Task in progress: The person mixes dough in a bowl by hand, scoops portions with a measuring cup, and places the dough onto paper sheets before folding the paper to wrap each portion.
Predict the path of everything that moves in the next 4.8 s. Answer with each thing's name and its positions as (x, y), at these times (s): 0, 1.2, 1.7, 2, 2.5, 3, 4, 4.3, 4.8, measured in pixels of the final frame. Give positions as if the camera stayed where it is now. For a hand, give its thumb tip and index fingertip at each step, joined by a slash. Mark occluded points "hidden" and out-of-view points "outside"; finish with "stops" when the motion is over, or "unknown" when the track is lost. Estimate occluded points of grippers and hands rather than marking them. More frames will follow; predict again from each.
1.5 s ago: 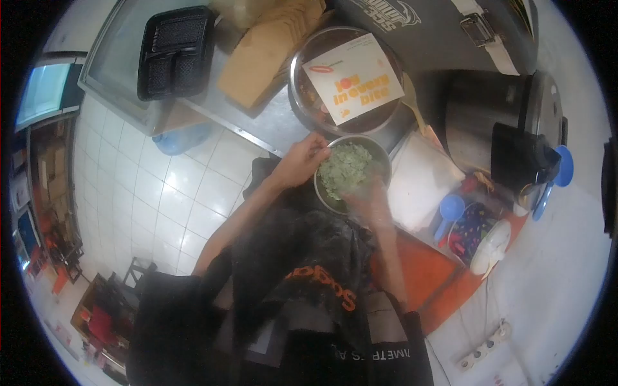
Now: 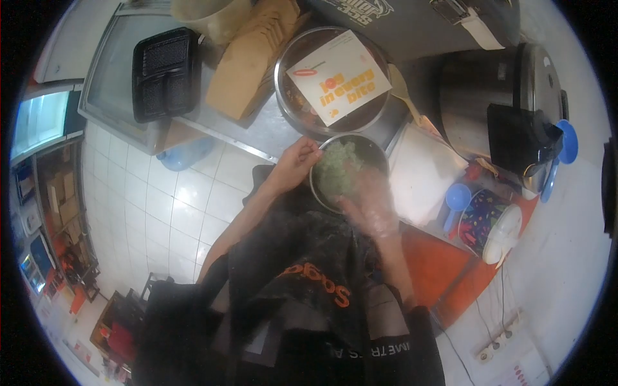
green dough mixture: (341, 170) (344, 171) (343, 167) (340, 168) (343, 172) (341, 172) (341, 186) (346, 168) (346, 168)
left hand: (319, 154)/(317, 153) (319, 152)/(317, 152) (320, 152)/(316, 152) (319, 152)/(316, 152) (322, 149)/(319, 148) (322, 156)/(315, 153) (324, 199)/(319, 192) (327, 205)/(321, 198) (314, 204)/(307, 197)
right hand: (343, 196)/(351, 168) (352, 210)/(353, 189) (338, 192)/(339, 182) (337, 181)/(341, 173) (371, 176)/(376, 165) (383, 195)/(398, 181) (347, 176)/(345, 167) (375, 185)/(370, 176) (410, 170)/(409, 151)

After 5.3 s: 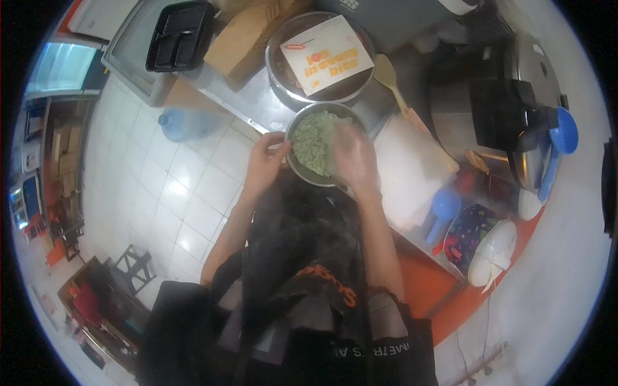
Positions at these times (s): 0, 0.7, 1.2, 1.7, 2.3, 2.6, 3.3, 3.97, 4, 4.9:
blue plastic measuring cup: (445, 207) (445, 207) (457, 203) (237, 131) (263, 102) (264, 103) (291, 123) (311, 141) (310, 142) (277, 128)
green dough mixture: (318, 142) (324, 143) (324, 143) (324, 143) (302, 140) (303, 151) (279, 112) (279, 112) (279, 112) (302, 157)
round portion of green dough: hidden hidden hidden hidden hidden hidden (360, 122) (313, 139) (313, 140) (277, 125)
left hand: (288, 142)/(285, 137) (435, 234)/(421, 227) (446, 228)/(437, 225) (287, 160)/(281, 153) (284, 135)/(280, 130) (285, 136)/(282, 130) (272, 146)/(267, 134) (288, 164)/(287, 146) (288, 165)/(286, 146) (259, 153)/(260, 140)
right hand: (331, 138)/(338, 130) (476, 283)/(481, 253) (472, 302)/(470, 276) (369, 205)/(386, 160) (298, 154)/(315, 121) (298, 159)/(308, 134) (348, 140)/(350, 122) (327, 174)/(314, 153) (327, 175)/(312, 158) (322, 168)/(320, 136)

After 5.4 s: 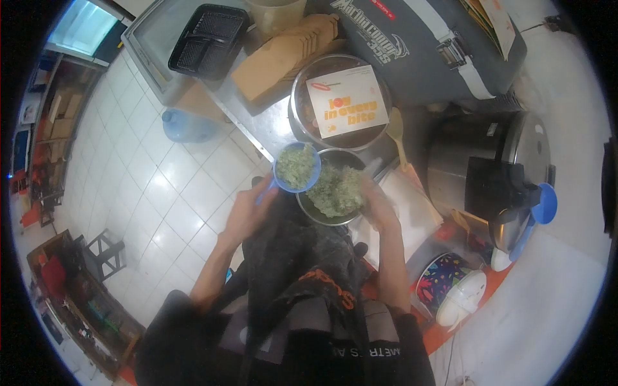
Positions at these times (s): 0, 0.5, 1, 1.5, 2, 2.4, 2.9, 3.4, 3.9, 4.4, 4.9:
blue plastic measuring cup: (296, 169) (312, 187) (302, 199) (313, 201) (304, 207) (305, 204) (305, 197) (302, 177) (277, 171) (333, 195) (329, 201)
green dough mixture: (336, 191) hidden hidden hidden hidden hidden hidden (332, 202) (322, 187) (315, 179) (315, 179)
round portion of green dough: (296, 166) (314, 186) (322, 186) (318, 201) (309, 198) (308, 200) (309, 194) (305, 173) (278, 168) (337, 194) (331, 199)
left hand: (274, 189)/(271, 173) (293, 209)/(297, 188) (292, 217)/(299, 198) (301, 220)/(307, 201) (297, 223)/(302, 207) (297, 223)/(300, 214) (293, 217)/(298, 203) (285, 204)/(286, 190) (258, 197)/(261, 185) (311, 211)/(312, 193) (308, 216)/(311, 200)
right hand: (355, 180)/(350, 175) (312, 207)/(326, 174) (306, 219)/(307, 192) (339, 202)/(335, 181) (315, 211)/(308, 188) (314, 222)/(310, 192) (314, 222)/(319, 194) (353, 190)/(359, 176) (347, 193)/(344, 188) (355, 213)/(361, 192) (338, 220)/(339, 197)

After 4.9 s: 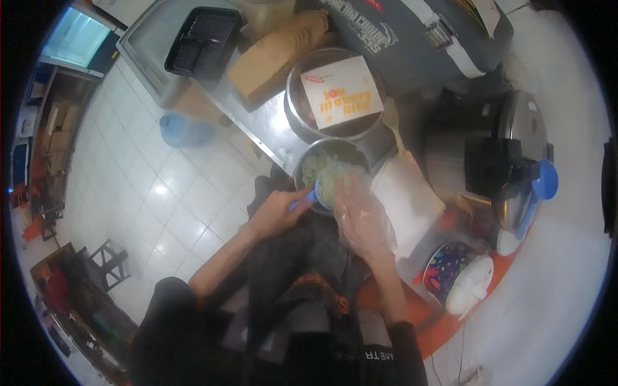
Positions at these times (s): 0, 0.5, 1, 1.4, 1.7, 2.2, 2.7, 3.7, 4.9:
blue plastic measuring cup: (329, 188) (318, 187) (321, 179) (304, 166) (294, 165) (334, 170) (418, 220) (412, 223) (310, 141)
green dough mixture: (315, 167) (315, 167) (315, 167) (315, 167) (325, 180) (343, 191) stops
round portion of green dough: (331, 185) (329, 177) (324, 175) (305, 164) (294, 163) (334, 167) hidden hidden (403, 221)
left hand: (309, 205)/(312, 189) (304, 200)/(304, 186) (304, 201)/(306, 187) (284, 190)/(286, 179) (277, 190)/(279, 180) (311, 193)/(310, 182) (404, 223)/(399, 212) (397, 231)/(398, 221) (308, 171)/(297, 171)
right hand: (339, 205)/(339, 182) (320, 197)/(325, 173) (335, 189)/(343, 161) (349, 176)/(365, 161) (332, 186)/(342, 167) (428, 228)/(419, 210) (443, 294)/(434, 283) (435, 291)/(434, 277) (383, 245)/(413, 214)

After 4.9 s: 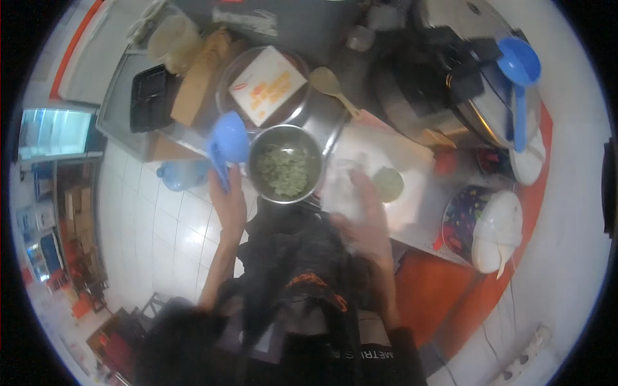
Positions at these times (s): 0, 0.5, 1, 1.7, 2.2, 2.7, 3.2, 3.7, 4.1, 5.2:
blue plastic measuring cup: (229, 141) (237, 145) (241, 143) (255, 169) (257, 170) (261, 174) (258, 170) (246, 163) (243, 157) (248, 162)
green dough mixture: (286, 170) (268, 175) (271, 180) (293, 171) (265, 166) (269, 168) (268, 170) (259, 160) (249, 156) (248, 160)
left hand: (234, 167)/(231, 170) (242, 170)/(237, 167) (244, 168)/(238, 167) (245, 183)/(254, 192) (251, 187)/(256, 202) (256, 190)/(265, 200) (250, 184)/(257, 196) (232, 177)/(246, 184) (230, 173)/(240, 183) (237, 178)/(249, 196)
right hand: (328, 215)/(356, 170) (266, 189)/(268, 165) (272, 195)/(273, 168) (285, 146)/(283, 148) (268, 174)/(266, 145) (274, 189)/(267, 170) (267, 158)/(270, 144) (284, 154)/(290, 147) (278, 183)/(275, 161) (254, 185)/(244, 153)

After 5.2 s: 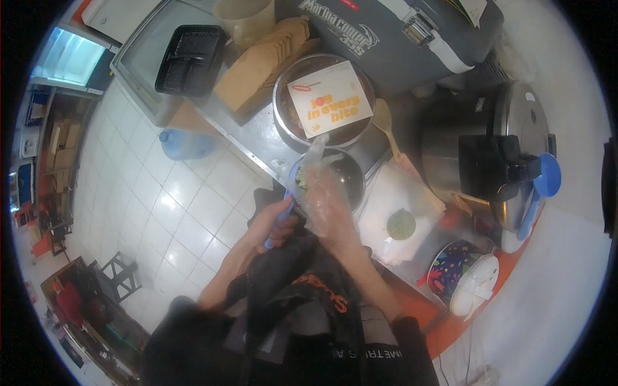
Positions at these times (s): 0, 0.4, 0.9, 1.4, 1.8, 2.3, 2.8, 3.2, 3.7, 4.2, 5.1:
blue plastic measuring cup: (301, 179) (314, 190) (299, 175) (283, 172) (307, 176) (321, 190) (322, 195) (320, 193) (321, 193) (311, 203) (238, 166)
green dough mixture: (304, 179) (316, 190) (301, 174) (285, 172) (309, 175) (321, 189) (329, 186) (320, 191) (320, 192) (287, 181) (238, 163)
left hand: (285, 193)/(294, 214) (292, 202)/(305, 217) (274, 188)/(295, 201) (255, 187)/(270, 205) (280, 191)/(289, 209) (302, 201)/(311, 220) (306, 209)/(313, 226) (298, 206)/(307, 229) (301, 203)/(296, 234) (301, 205)/(305, 228) (224, 188)/(245, 190)
right hand: (309, 209)/(311, 176) (329, 224)/(333, 189) (339, 188)/(343, 173) (327, 194)/(327, 186) (315, 226)/(306, 204) (330, 218)/(333, 189) (315, 220)/(319, 191) (328, 217)/(336, 187) (327, 209)/(328, 183) (313, 218)/(316, 185) (334, 188)/(336, 176)

